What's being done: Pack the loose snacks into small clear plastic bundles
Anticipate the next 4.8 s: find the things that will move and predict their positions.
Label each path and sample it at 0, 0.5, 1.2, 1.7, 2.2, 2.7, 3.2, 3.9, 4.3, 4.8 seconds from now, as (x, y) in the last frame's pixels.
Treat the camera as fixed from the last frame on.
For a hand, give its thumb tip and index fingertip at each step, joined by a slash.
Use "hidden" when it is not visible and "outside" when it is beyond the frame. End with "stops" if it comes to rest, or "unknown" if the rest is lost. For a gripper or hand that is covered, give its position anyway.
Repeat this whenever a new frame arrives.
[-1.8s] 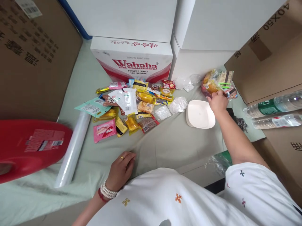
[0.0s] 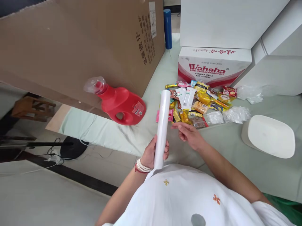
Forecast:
cling film roll: (162, 129) (183, 119) (184, 126) (184, 132) (185, 132) (186, 130) (185, 132) (181, 124) stops
left hand: (157, 135)/(168, 145) (178, 138)/(175, 138) (181, 141)/(176, 142) (181, 141)/(178, 145) (184, 145)/(177, 146) (183, 147)/(176, 147) (182, 144)/(178, 147) (179, 141)/(174, 143) (180, 143)/(173, 144) (181, 143)/(173, 144)
right hand: (178, 126)/(172, 127) (178, 123)/(177, 119) (190, 112)/(184, 113) (196, 116)/(190, 119) (194, 118)/(193, 124) (196, 120)/(196, 122) (198, 120)/(195, 124) (187, 125)/(186, 127) (184, 126)/(185, 130) (184, 131)/(185, 132)

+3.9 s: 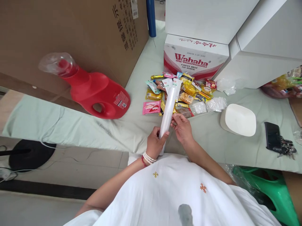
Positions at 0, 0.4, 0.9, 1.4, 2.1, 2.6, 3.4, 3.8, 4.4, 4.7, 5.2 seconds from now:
cling film roll: (169, 113) (169, 113) (171, 112) (167, 116) (154, 129) (152, 136) (144, 141) (140, 140) (139, 141) (138, 139) (132, 140)
yellow snack packet: (172, 109) (172, 109) (172, 109) (172, 109) (172, 109) (172, 109) (172, 109) (172, 109) (186, 89) (161, 131) (168, 130)
clear cling film sheet: hidden hidden hidden hidden (173, 129) (178, 138) (172, 137) (172, 137) (172, 137) (172, 137) (167, 137)
left hand: (167, 131)/(162, 133) (168, 132)/(161, 135) (169, 133)/(161, 135) (168, 130)/(164, 134) (158, 125)/(160, 128) (157, 131)/(154, 129) (148, 132)/(141, 123) (147, 132)/(149, 125) (145, 132)/(138, 126) (146, 131)/(140, 128) (136, 133)/(133, 130)
right hand: (175, 114)/(174, 117) (172, 115)/(173, 119) (172, 120)/(172, 122) (173, 122)/(171, 126) (181, 121)/(181, 125) (197, 131)/(196, 134) (198, 133)/(198, 136) (198, 127)/(200, 130) (185, 91)/(192, 83) (169, 129)/(165, 120) (170, 128)/(168, 122)

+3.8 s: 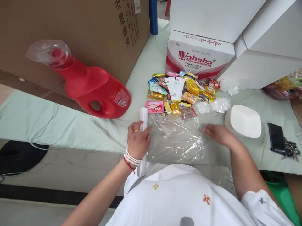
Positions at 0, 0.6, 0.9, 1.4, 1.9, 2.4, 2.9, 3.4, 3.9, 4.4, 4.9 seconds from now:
cling film roll: (143, 141) (140, 142) (140, 140) (134, 141) (136, 131) (136, 131) (136, 131) (137, 140) (131, 147) (117, 152) (125, 136)
yellow snack packet: (175, 108) (192, 86) (165, 131) (172, 130) (167, 128) (170, 128) stops
yellow snack packet: (193, 88) (193, 88) (193, 88) (193, 88) (193, 88) (192, 90) (180, 129) (178, 136) (177, 141) stops
clear cling film sheet: (176, 138) (176, 138) (176, 138) (170, 138) (172, 139) (172, 139) (172, 139) (172, 139) (169, 138) (174, 135) (168, 138)
left hand: (149, 132)/(151, 125) (146, 133)/(139, 126) (147, 131)/(141, 128) (137, 133)/(134, 130) (148, 135)/(155, 131) (155, 137)/(159, 135) (154, 136)/(159, 135) (147, 134)/(136, 126) (136, 137)/(133, 136) (123, 146)/(111, 141) (148, 145)/(164, 144)
right hand: (202, 128)/(204, 131) (191, 89)/(198, 81) (173, 129)/(168, 119) (173, 128)/(171, 122) (172, 131)/(168, 124) (187, 98)/(192, 92) (185, 129)/(180, 119) (161, 138)/(159, 125) (158, 138)/(155, 126) (158, 139)/(156, 127) (162, 138)/(159, 129)

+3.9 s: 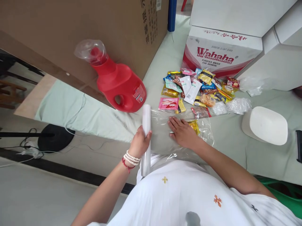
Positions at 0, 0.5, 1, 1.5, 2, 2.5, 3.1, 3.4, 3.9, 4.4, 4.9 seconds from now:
cling film roll: (146, 139) (134, 143) (142, 128) stops
yellow snack packet: (193, 126) (193, 126) (193, 126) (193, 126) (193, 126) (193, 126) (193, 126) (193, 126) (175, 122) stops
yellow snack packet: (195, 131) (195, 131) (195, 131) (195, 131) (195, 131) (195, 131) (195, 131) (195, 131) (177, 142) stops
clear cling film sheet: (182, 135) (186, 133) (181, 135) (183, 134) (182, 132) (182, 132) (178, 129) (176, 128) (174, 136) (174, 137) (178, 137)
left hand: (150, 131)/(147, 130) (139, 139)/(128, 133) (162, 140)/(178, 140) (167, 146)/(171, 142) (166, 148)/(171, 139) (171, 135)/(170, 140) (166, 130)/(166, 130) (164, 129)/(158, 119) (163, 130)/(158, 118) (162, 132)/(163, 129) (176, 136)/(177, 128)
right hand: (170, 134)/(168, 123) (171, 135)/(169, 124) (176, 135)/(173, 126) (197, 156)/(194, 150) (204, 139)/(199, 139) (207, 144)/(204, 145) (194, 121)/(193, 119) (179, 115)/(176, 109) (183, 136)/(178, 137) (180, 139)/(182, 141) (181, 137)/(183, 140)

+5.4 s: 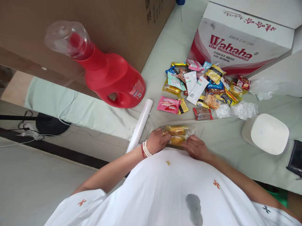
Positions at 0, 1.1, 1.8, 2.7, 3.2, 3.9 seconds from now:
yellow snack packet: (177, 131) (175, 129) (171, 132) (175, 131) (178, 128) (258, 125)
yellow snack packet: (177, 141) (177, 139) (170, 142) (176, 141) (179, 136) (256, 138)
clear cling film sheet: (177, 136) (177, 134) (172, 137) (177, 136) (179, 132) (258, 132)
left hand: (171, 137)/(170, 140) (169, 136)/(169, 139) (160, 137)/(157, 129) (172, 136)/(166, 123) (176, 134)/(172, 130) (168, 130)/(163, 121)
right hand: (185, 145)/(179, 144) (189, 139)/(183, 139) (181, 144)/(174, 138) (189, 135)/(193, 129) (184, 137)/(181, 129) (265, 136)/(270, 131)

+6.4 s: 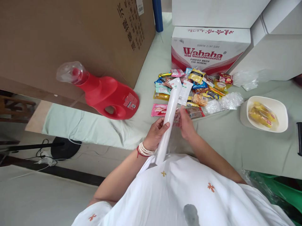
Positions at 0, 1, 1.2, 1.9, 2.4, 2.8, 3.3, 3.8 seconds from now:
cling film roll: (168, 123) (157, 135) (158, 140) (146, 139) (147, 134) (149, 131) stops
clear cling film sheet: hidden (181, 131) (181, 134) (176, 138) (181, 139) (185, 136) stops
orange snack packet: (200, 100) (200, 100) (200, 100) (200, 100) (200, 100) (200, 100) (198, 94) (210, 96)
left hand: (170, 122)/(170, 121) (161, 131)/(160, 128) (165, 134)/(157, 130) (154, 128)/(147, 127) (149, 129)/(146, 119) (168, 142)/(178, 138) (183, 149)/(189, 141) (184, 150)/(192, 145)
right hand: (183, 106)/(174, 112) (194, 117)/(193, 123) (193, 120)/(194, 126) (198, 121)/(199, 127) (205, 124)/(207, 130) (210, 111)/(214, 110) (196, 101)/(201, 94) (202, 106)/(206, 98)

